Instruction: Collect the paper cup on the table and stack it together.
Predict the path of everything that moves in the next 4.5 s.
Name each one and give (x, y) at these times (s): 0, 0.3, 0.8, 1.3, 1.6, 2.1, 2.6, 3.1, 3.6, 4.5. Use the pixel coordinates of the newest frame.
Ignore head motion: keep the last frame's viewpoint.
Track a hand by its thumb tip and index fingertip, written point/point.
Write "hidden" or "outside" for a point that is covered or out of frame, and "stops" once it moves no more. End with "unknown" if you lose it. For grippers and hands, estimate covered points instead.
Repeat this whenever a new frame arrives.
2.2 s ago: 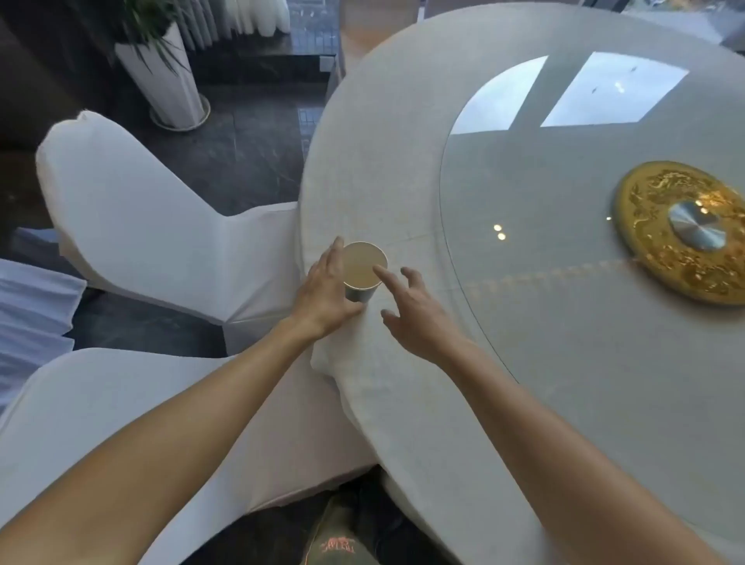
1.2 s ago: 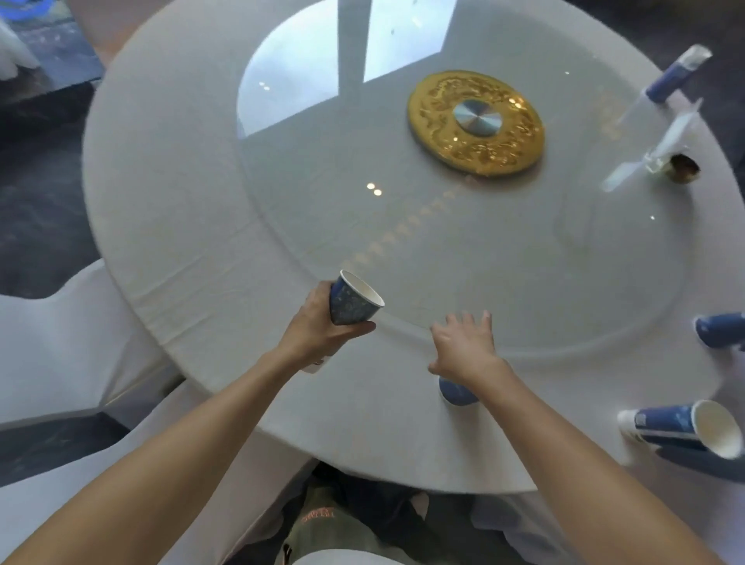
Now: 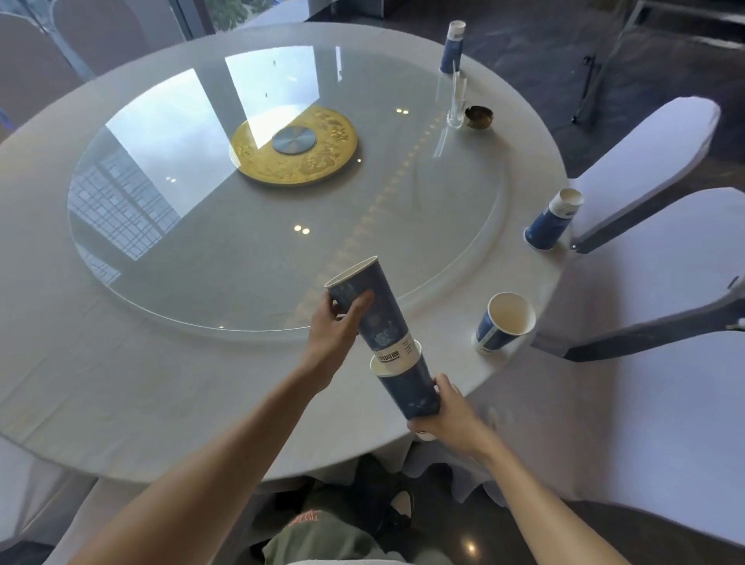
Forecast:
blue paper cup: (375, 312) (405, 320) (425, 310) (437, 321) (471, 346) (534, 381) (526, 408) (497, 435) (488, 439) hidden
blue paper cup: (407, 387) (419, 378) (420, 340) (428, 346) (466, 365) (536, 402) (528, 417) (495, 443) (486, 446) (661, 407)
blue paper cup: (503, 324) (503, 324) (503, 324) (503, 324) (515, 331) (577, 343) (525, 403) (494, 431) (483, 434) (634, 382)
crumpled white tissue: hidden (492, 417) (492, 417) (492, 417) (492, 417) (492, 417) (492, 417) (492, 417) (539, 410) (696, 387)
left hand: (367, 297)/(356, 291) (415, 329)/(397, 305) (433, 343)/(421, 312) (445, 356)/(425, 326) (485, 379)/(455, 346) (555, 417)/(523, 382) (548, 435)/(517, 401) (512, 452)/(484, 422) (502, 458)/(476, 428) (679, 430)/(645, 382)
right hand: (408, 426)/(424, 394) (412, 411)/(429, 382) (415, 372)/(439, 346) (483, 339)/(510, 289) (517, 335)/(525, 300) (618, 328)/(603, 307) (541, 399)/(531, 380) (513, 425)/(501, 395) (527, 435)/(522, 436) (723, 389)/(701, 374)

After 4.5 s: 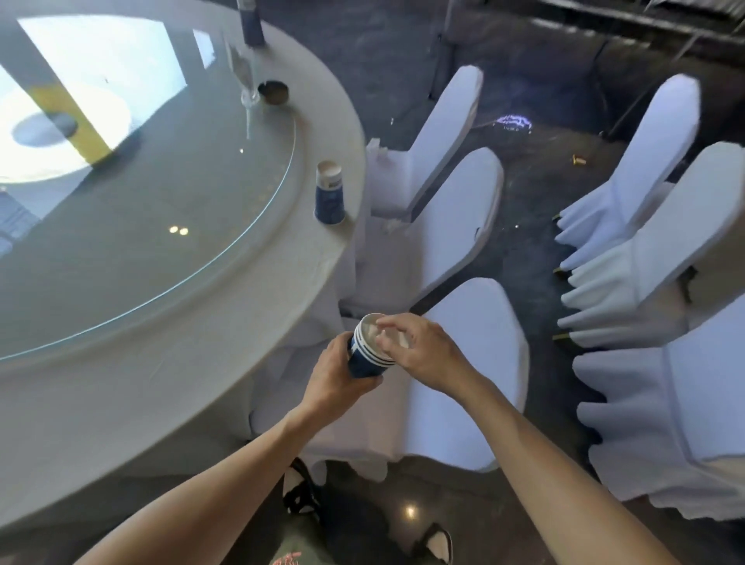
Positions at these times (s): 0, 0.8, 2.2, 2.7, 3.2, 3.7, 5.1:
blue paper cup: (363, 363) (497, 344) (453, 192) (389, 215) (387, 224) (373, 177) hidden
blue paper cup: (371, 341) (532, 323) (456, 159) (374, 194) (366, 208) (353, 162) (381, 164)
blue paper cup: (329, 193) (329, 193) (329, 193) (329, 193) (329, 193) (355, 178) (396, 190)
crumpled white tissue: (391, 338) hidden hidden hidden hidden hidden (382, 183)
left hand: (384, 382)/(364, 341) (525, 354)/(488, 314) (464, 179)/(434, 188) (396, 201)/(367, 217) (388, 211)/(364, 230) (377, 158)/(343, 189) (400, 168)/(370, 180)
right hand: (384, 338)/(381, 326) (550, 335)/(540, 333) (467, 160)/(455, 168) (385, 165)/(347, 142) (348, 182)/(316, 189) (377, 164)/(360, 157) (394, 177)/(379, 175)

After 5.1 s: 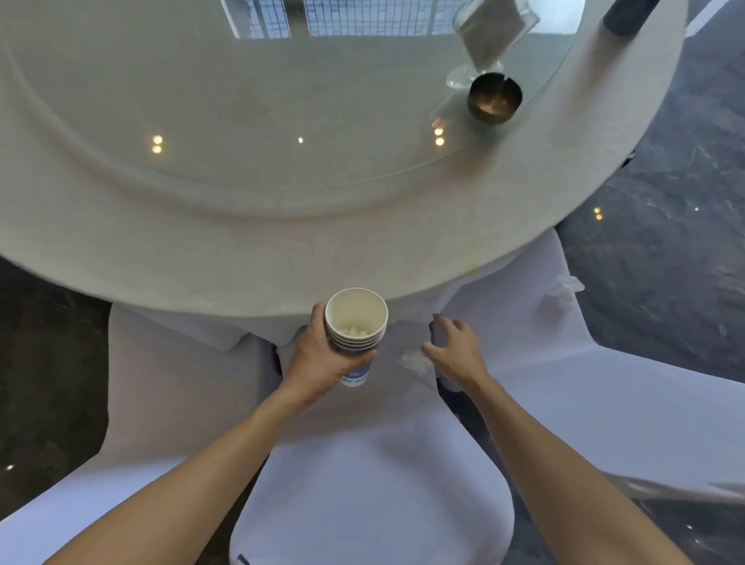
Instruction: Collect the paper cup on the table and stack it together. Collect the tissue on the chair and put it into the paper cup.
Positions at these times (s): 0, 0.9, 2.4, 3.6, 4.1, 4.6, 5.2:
blue paper cup: (356, 319) (356, 353) (665, 419) (643, 268) (579, 271) (553, 283) (606, 254)
blue paper cup: (355, 360) (348, 382) (706, 498) (680, 294) (601, 287) (570, 297) (634, 273)
crumpled white tissue: (355, 331) (352, 364) hidden hidden hidden hidden hidden
crumpled white tissue: (416, 362) (401, 391) outside (655, 267) (586, 270) (559, 282) (614, 253)
crumpled white tissue: (566, 289) (566, 289) (566, 289) (566, 289) (566, 289) (585, 259) (619, 208)
left hand: (377, 355)/(343, 311) (367, 386)/(349, 338) (692, 480)/(649, 400) (678, 297)/(622, 261) (606, 288)/(561, 264) (580, 299)/(533, 277) (635, 279)/(586, 245)
right hand: (424, 344)/(435, 317) (413, 391)/(405, 388) outside/(732, 478) (661, 283)/(652, 221) (588, 294)/(565, 249) (568, 307)/(552, 299) (626, 203)/(613, 209)

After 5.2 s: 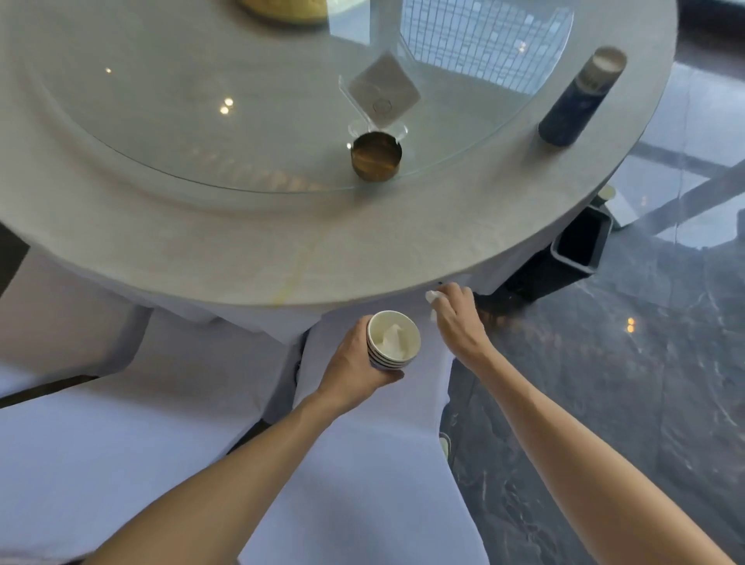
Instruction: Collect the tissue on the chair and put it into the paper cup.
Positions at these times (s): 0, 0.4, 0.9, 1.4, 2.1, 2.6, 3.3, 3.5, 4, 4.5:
blue paper cup: (392, 339) (378, 318) (401, 333) (482, 355) (729, 439) outside (735, 183) (715, 149) (603, 84) (533, 55)
blue paper cup: (387, 367) (374, 346) (388, 363) (475, 397) (734, 519) outside (742, 228) (731, 194) (633, 124) (561, 83)
crumpled white tissue: (433, 301) (398, 306) (438, 334) (487, 368) (733, 451) outside (732, 190) (714, 155) (615, 85) (541, 53)
left hand: (402, 376)/(381, 323) (397, 357)/(372, 305) (423, 380)/(395, 316) (519, 415)/(487, 336) outside/(732, 419) outside outside/(721, 166) outside/(707, 128) (672, 97)/(590, 74) (587, 58)/(522, 47)
right hand: (435, 298)/(432, 300) (385, 311)/(390, 302) (398, 340)/(416, 380) (532, 373)/(503, 371) outside outside outside outside (671, 66)/outside (601, 104)/(583, 90)

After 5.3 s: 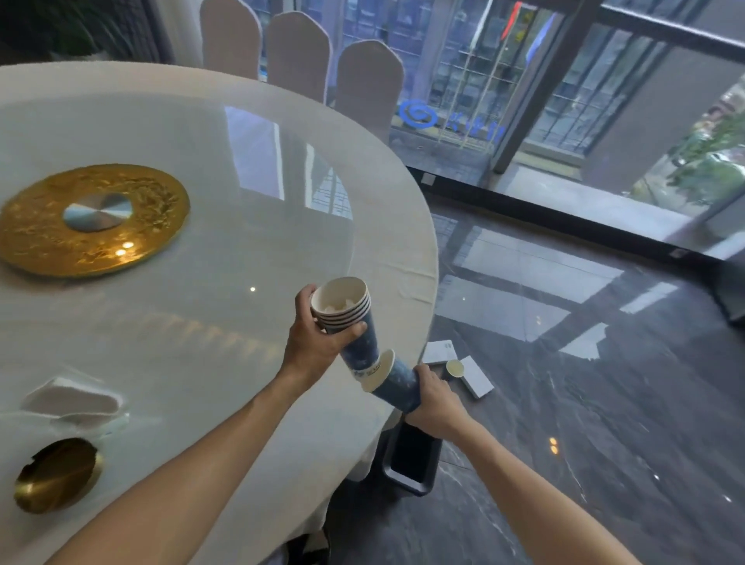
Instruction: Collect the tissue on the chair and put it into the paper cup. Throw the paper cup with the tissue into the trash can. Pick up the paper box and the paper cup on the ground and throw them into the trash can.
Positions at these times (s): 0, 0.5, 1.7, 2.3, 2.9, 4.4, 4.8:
blue paper cup: (341, 303) (450, 348) (447, 425) (425, 451) (438, 417) hidden hidden
blue paper cup: (395, 382) (463, 392) hidden hidden hidden hidden hidden
crumpled white tissue: (340, 306) (452, 351) (449, 426) (425, 451) hidden hidden hidden
left hand: (367, 329)/(327, 290) (480, 377)/(449, 333) (441, 418)/(444, 425) (417, 455)/(419, 453) (430, 430)/(425, 423) (543, 330)/(515, 307) (534, 319)/(506, 300)
right hand: (406, 418)/(411, 381) (452, 425)/(464, 386) (464, 422)/(453, 421) (437, 456)/(431, 449) (457, 434)/(450, 437) (569, 329)/(579, 309) (558, 317)/(566, 301)

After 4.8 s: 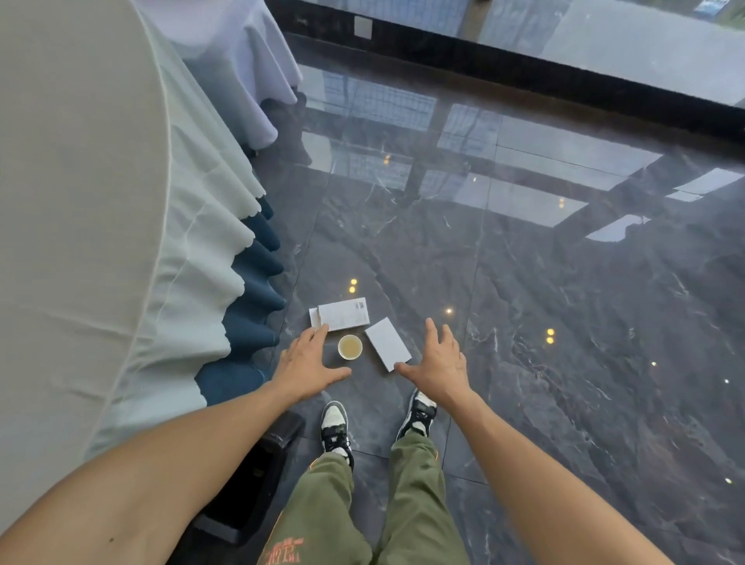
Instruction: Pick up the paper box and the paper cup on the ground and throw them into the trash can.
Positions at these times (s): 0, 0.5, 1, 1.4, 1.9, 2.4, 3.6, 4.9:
white printed paper box with open flap: (341, 313) (341, 313) (341, 313) (343, 318) (346, 298) (340, 314) (333, 286) (174, 563)
plain white paper box: (388, 344) (388, 344) (388, 344) (385, 344) (390, 300) (361, 299) (349, 305) (204, 552)
blue paper cup: (349, 347) (349, 347) (349, 347) (349, 347) (349, 347) (349, 347) (383, 345) (259, 531)
left hand: (352, 365)/(326, 320) (358, 313)/(341, 295) (351, 315)/(342, 295) (347, 327)/(338, 305) (351, 298)/(339, 292) (356, 293)/(348, 289) (352, 313)/(327, 299) (204, 543)/(163, 525)
right hand: (398, 359)/(433, 316) (387, 330)/(404, 303) (377, 340)/(397, 319) (378, 343)/(394, 334) (398, 297)/(403, 298) (369, 292)/(367, 291) (398, 344)/(393, 351) (245, 526)/(279, 504)

